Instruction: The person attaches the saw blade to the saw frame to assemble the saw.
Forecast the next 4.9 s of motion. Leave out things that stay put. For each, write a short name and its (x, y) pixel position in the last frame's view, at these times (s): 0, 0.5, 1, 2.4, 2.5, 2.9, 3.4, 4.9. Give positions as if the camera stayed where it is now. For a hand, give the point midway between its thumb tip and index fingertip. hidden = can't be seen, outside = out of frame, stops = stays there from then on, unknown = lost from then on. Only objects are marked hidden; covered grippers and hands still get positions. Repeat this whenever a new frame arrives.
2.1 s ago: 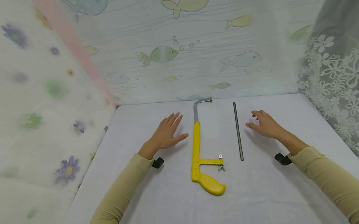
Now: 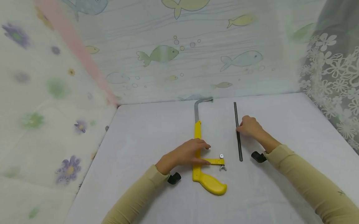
yellow hacksaw frame: (197, 151) (197, 143) stops
gray metal saw blade: (238, 132) (240, 132) (239, 130) (240, 131) (240, 131) (238, 129) (232, 127) (222, 125)
left hand: (208, 157) (211, 163) stops
right hand: (238, 128) (240, 127) (240, 127) (238, 129) (238, 129) (236, 128) (229, 125) (219, 123)

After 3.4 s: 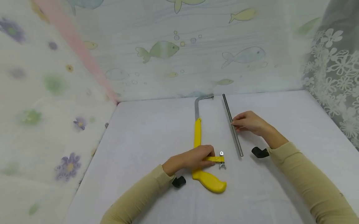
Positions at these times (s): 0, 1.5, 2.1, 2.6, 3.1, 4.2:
gray metal saw blade: (233, 125) (222, 124) (223, 124) (222, 124) (222, 124) (217, 125)
right hand: (230, 123) (220, 121) (220, 122) (220, 122) (220, 123) (216, 124)

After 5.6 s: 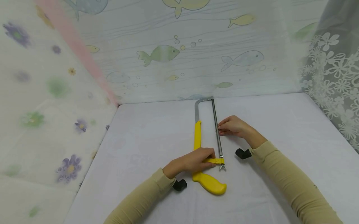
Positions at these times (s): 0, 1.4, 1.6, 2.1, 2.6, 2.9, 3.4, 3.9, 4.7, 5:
right hand: (216, 127) (216, 127) (217, 127) (216, 127) (216, 127) (217, 127) (220, 133) (223, 163) (225, 172) (223, 174)

